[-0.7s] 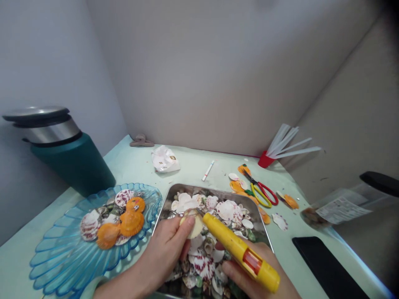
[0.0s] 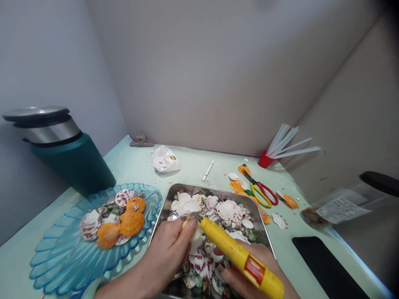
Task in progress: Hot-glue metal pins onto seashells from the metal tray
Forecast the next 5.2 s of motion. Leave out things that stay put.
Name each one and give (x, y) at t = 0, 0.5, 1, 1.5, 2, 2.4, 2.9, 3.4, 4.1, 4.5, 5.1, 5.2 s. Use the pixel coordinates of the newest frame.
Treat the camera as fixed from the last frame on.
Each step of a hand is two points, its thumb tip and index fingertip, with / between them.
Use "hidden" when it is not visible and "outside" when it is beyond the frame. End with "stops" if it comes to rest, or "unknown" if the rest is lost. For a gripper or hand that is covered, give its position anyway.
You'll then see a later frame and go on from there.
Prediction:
left hand: (195, 219)/(187, 253) (195, 218)/(186, 256) (193, 217)/(186, 254) (193, 215)/(186, 254) (193, 217)/(185, 254) (193, 217)/(185, 254) (192, 218)/(185, 250) (191, 219)/(187, 246) (193, 223)/(188, 244) (194, 222)/(189, 246) (192, 220)/(186, 252) (192, 218)/(186, 253)
right hand: (225, 270)/(218, 254) (224, 267)/(220, 255) (227, 261)/(229, 267) (226, 264)/(224, 259) (226, 265)/(225, 263) (227, 262)/(225, 263) (227, 261)/(227, 264) (227, 263)/(226, 264) (224, 271)/(223, 271) (225, 269)/(222, 268) (225, 265)/(224, 263) (226, 262)/(225, 263)

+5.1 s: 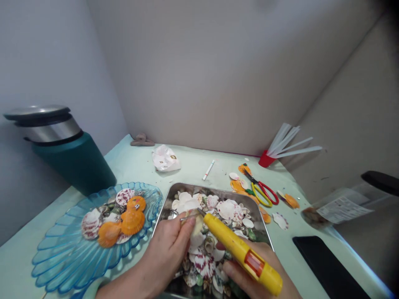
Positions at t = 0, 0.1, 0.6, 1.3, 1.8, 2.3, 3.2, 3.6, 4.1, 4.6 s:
yellow hot glue gun: (239, 251) (239, 248) (225, 240) (205, 272) stops
cream speckled scallop shell with metal pin: (195, 224) (195, 223) (187, 216) (199, 236) (202, 241) (204, 246) (201, 240) (203, 247) stops
left hand: (192, 219)/(187, 251) (192, 217)/(187, 252) (186, 210)/(182, 251) (200, 227)/(188, 270) (204, 230)/(189, 271) (206, 234)/(190, 277) (202, 229)/(190, 269) (203, 233)/(191, 269) (201, 237)/(192, 264) (199, 234)/(192, 263)
right hand: (226, 264)/(225, 262) (227, 261)/(226, 262) (222, 255)/(217, 238) (233, 229)/(227, 223) (217, 226)/(217, 237) (216, 226)/(221, 244) (218, 234)/(210, 223) (216, 236)/(206, 228) (214, 236)/(206, 231) (214, 237)/(207, 232)

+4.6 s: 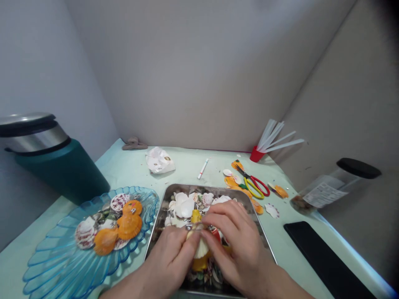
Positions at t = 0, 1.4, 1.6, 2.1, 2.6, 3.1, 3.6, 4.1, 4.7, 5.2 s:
left hand: (196, 230)/(191, 259) (197, 231)/(193, 262) (198, 231)/(195, 263) (199, 231)/(193, 264) (199, 227)/(191, 264) (199, 228)/(191, 263) (200, 229)/(189, 267) (201, 233)/(192, 274) (201, 234)/(190, 274) (198, 226)/(188, 266)
right hand: (210, 231)/(203, 226) (212, 230)/(203, 230) (212, 229)/(203, 229) (213, 228)/(203, 230) (216, 218)/(210, 216) (210, 221)/(213, 234) (210, 221)/(213, 240) (211, 224)/(217, 244) (211, 225)/(217, 245) (212, 226)/(205, 217)

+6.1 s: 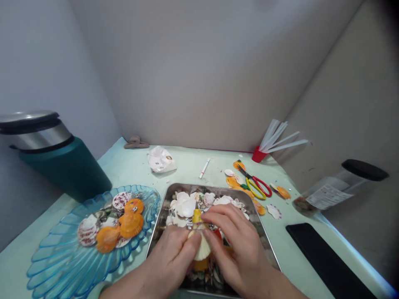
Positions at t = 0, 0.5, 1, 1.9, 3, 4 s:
cream speckled scallop shell with metal pin: (201, 244) (203, 246) (205, 248) (200, 236) stops
left hand: (199, 229)/(192, 266) (204, 234)/(190, 261) (205, 234)/(192, 263) (203, 227)/(195, 260) (199, 231)/(196, 255) (203, 238)/(198, 248)
right hand: (212, 232)/(202, 221) (213, 226)/(206, 233) (212, 228)/(206, 235) (211, 222)/(210, 235) (215, 227)/(210, 227) (218, 227)/(212, 231)

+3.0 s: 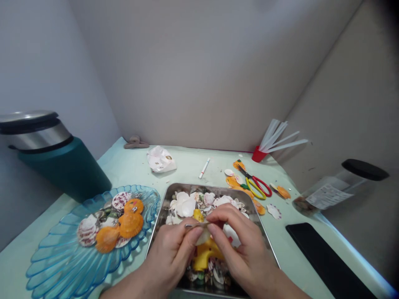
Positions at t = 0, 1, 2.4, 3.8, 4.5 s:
cream speckled scallop shell with metal pin: (201, 233) (201, 235) (200, 243) (202, 236) (200, 233)
left hand: (199, 231)/(196, 255) (203, 239)/(197, 248) (190, 216)/(201, 238) (202, 225)/(194, 213) (199, 226)/(194, 213)
right hand: (215, 228)/(209, 227) (218, 227)/(212, 231) (213, 243)/(203, 239) (209, 231)/(213, 242) (211, 230)/(210, 238)

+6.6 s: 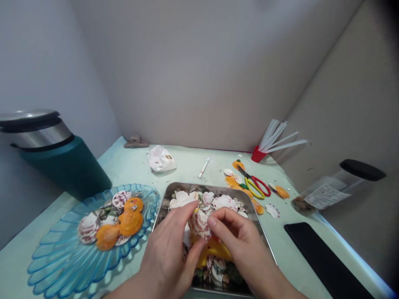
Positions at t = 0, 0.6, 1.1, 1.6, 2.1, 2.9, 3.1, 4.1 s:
cream speckled scallop shell with metal pin: (201, 225) (200, 226) (200, 233) (197, 241) (196, 243) (198, 233) (197, 238) (198, 243)
left hand: (196, 238)/(198, 206) (196, 239)/(193, 203) (196, 222)/(202, 201) (197, 225)/(197, 201) (197, 230)/(193, 201) (194, 220)/(186, 201) (194, 218)/(185, 201) (199, 223)/(189, 211)
right hand: (208, 219)/(212, 232) (211, 215)/(211, 231) (213, 222)/(207, 217) (210, 230)/(201, 227) (209, 232)/(200, 229) (210, 225)/(205, 231) (209, 227)/(206, 231) (207, 232)/(206, 230)

